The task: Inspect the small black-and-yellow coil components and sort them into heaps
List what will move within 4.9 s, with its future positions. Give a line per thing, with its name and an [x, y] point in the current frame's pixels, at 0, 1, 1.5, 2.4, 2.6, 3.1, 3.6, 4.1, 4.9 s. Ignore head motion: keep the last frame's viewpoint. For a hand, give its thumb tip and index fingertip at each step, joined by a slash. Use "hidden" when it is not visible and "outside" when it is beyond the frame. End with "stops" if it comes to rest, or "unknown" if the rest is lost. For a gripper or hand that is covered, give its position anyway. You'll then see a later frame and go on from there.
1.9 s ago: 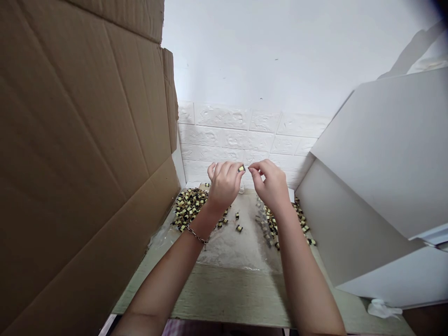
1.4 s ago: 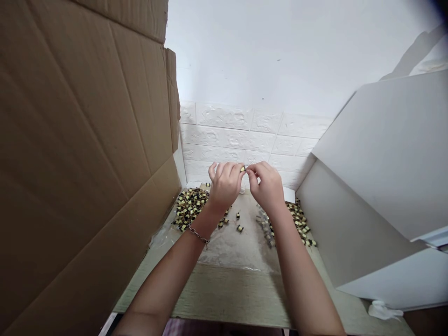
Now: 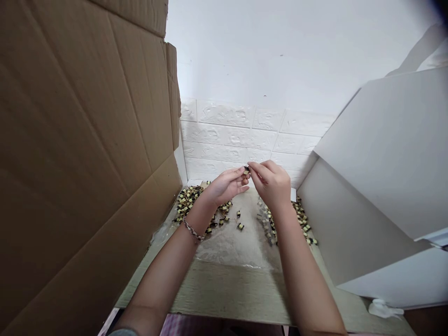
small black-and-yellow coil component: [247, 170] [247, 169] [250, 170] [248, 169] [249, 169] [246, 169] [230, 156] [238, 166] [242, 165]
left hand: [245, 168]/[247, 173] [245, 167]/[252, 170] [247, 166]/[256, 169] [246, 163]/[252, 168] [247, 163]/[251, 170] [246, 164]/[249, 169] [229, 155]/[231, 157] [243, 170]/[242, 164] [249, 170]/[247, 164]
right hand: [252, 170]/[247, 164] [253, 168]/[248, 170] [256, 170]/[252, 171] [253, 169]/[248, 168] [254, 169]/[248, 169] [252, 169]/[245, 170] [243, 173]/[239, 176] [249, 165]/[247, 167] [253, 164]/[252, 171]

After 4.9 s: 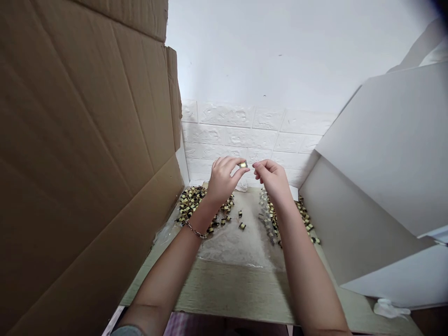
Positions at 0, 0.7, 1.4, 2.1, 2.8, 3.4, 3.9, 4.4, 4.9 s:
small black-and-yellow coil component: [244, 164] [250, 170] [253, 173] [254, 178] [248, 189] [243, 178] [247, 171] [244, 168] [248, 168]
left hand: [250, 169]/[249, 163] [255, 175]/[256, 168] [258, 178]/[258, 171] [258, 184]/[262, 176] [251, 195]/[251, 195] [249, 179]/[245, 184] [253, 173]/[249, 172] [249, 171]/[247, 169] [253, 172]/[251, 166]
right hand: [254, 163]/[254, 170] [261, 162]/[271, 176] [266, 164]/[269, 178] [262, 166]/[267, 181] [250, 180]/[258, 190] [246, 172]/[250, 184] [252, 167]/[258, 180] [251, 166]/[255, 178] [259, 162]/[258, 177]

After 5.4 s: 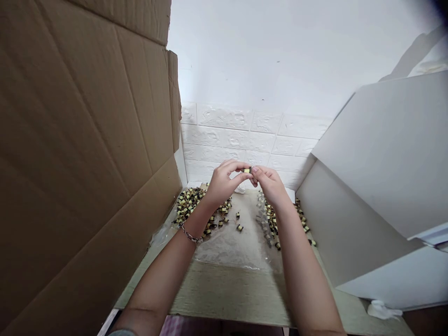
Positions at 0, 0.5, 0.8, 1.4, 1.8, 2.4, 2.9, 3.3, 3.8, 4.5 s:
small black-and-yellow coil component: [247, 171] [249, 172] [250, 175] [253, 187] [247, 182] [248, 172] [250, 171] [253, 170] [241, 161] [246, 167]
left hand: [252, 174]/[251, 169] [249, 169]/[252, 172] [248, 170]/[250, 176] [254, 189]/[253, 192] [252, 184]/[245, 189] [255, 175]/[250, 172] [257, 176]/[256, 170] [255, 172]/[256, 170] [244, 163]/[243, 160] [252, 172]/[248, 164]
right hand: [254, 166]/[255, 183] [256, 166]/[262, 180] [258, 166]/[262, 181] [251, 175]/[258, 188] [249, 174]/[250, 186] [256, 167]/[262, 183] [261, 166]/[265, 182] [260, 165]/[263, 182] [274, 160]/[275, 178] [254, 170]/[257, 182]

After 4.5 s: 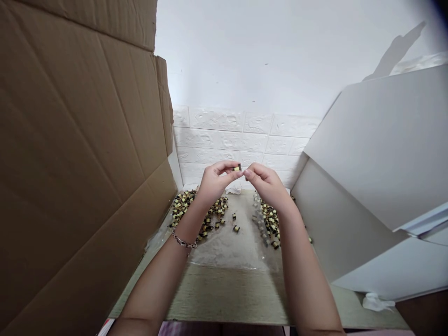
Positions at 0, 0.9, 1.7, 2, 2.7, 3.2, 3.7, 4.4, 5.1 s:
small black-and-yellow coil component: [237, 168] [244, 169] [248, 184] [247, 182] [237, 181] [231, 180] [232, 168] [234, 169] [238, 174]
left hand: [243, 173]/[240, 165] [246, 171]/[246, 168] [248, 180]/[249, 187] [245, 178]/[247, 184] [245, 200]/[240, 201] [234, 181]/[233, 185] [238, 171]/[232, 168] [236, 171]/[234, 168] [239, 176]/[237, 171]
right hand: [245, 171]/[249, 182] [250, 161]/[251, 178] [250, 174]/[253, 188] [249, 173]/[250, 187] [237, 187]/[245, 196] [231, 177]/[233, 183] [242, 168]/[243, 179] [240, 172]/[238, 171] [242, 173]/[241, 176]

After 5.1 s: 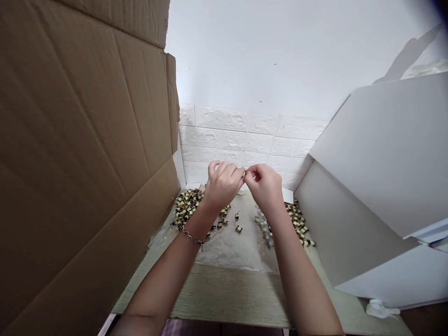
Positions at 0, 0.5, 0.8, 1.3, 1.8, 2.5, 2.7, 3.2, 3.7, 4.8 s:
small black-and-yellow coil component: [244, 175] [242, 172] [241, 168] [244, 166] [249, 178] [241, 192] [241, 185] [243, 173] [249, 171] [250, 172]
left hand: [245, 176]/[243, 171] [246, 175]/[242, 170] [246, 173]/[243, 167] [246, 168]/[246, 168] [248, 173]/[249, 180] [246, 196]/[241, 202] [243, 187]/[238, 191] [247, 174]/[244, 172] [255, 175]/[252, 171] [248, 166]/[254, 173]
right hand: [248, 173]/[247, 177] [249, 174]/[247, 175] [253, 173]/[251, 174] [253, 172]/[251, 174] [264, 179]/[260, 181] [252, 190]/[253, 195] [246, 182]/[246, 188] [250, 174]/[248, 177] [263, 175]/[260, 177] [258, 172]/[252, 172]

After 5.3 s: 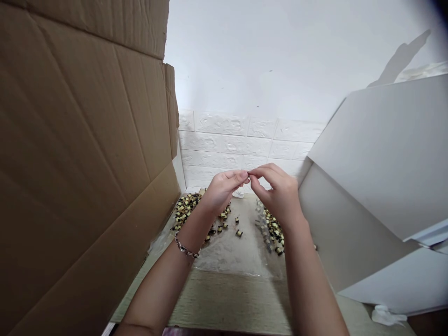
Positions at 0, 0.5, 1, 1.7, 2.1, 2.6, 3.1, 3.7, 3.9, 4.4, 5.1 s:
small black-and-yellow coil component: [248, 175] [247, 176] [246, 175] [246, 174] [245, 174] [245, 173] [246, 174] [245, 174] [244, 174] [244, 175] [240, 171]
left hand: [248, 172]/[253, 180] [247, 172]/[250, 180] [243, 169]/[248, 178] [241, 168]/[248, 177] [240, 169]/[249, 177] [240, 169]/[248, 174] [243, 171]/[249, 173] [243, 170]/[249, 175] [243, 171]/[249, 178] [243, 172]/[246, 177] [236, 167]/[240, 172]
right hand: [254, 177]/[248, 177] [252, 177]/[246, 179] [253, 176]/[249, 179] [253, 176]/[251, 169] [255, 175]/[252, 175] [253, 178]/[251, 179] [253, 178]/[249, 178] [251, 176]/[245, 173] [250, 178]/[244, 175] [250, 177]/[240, 176] [247, 176]/[243, 172]

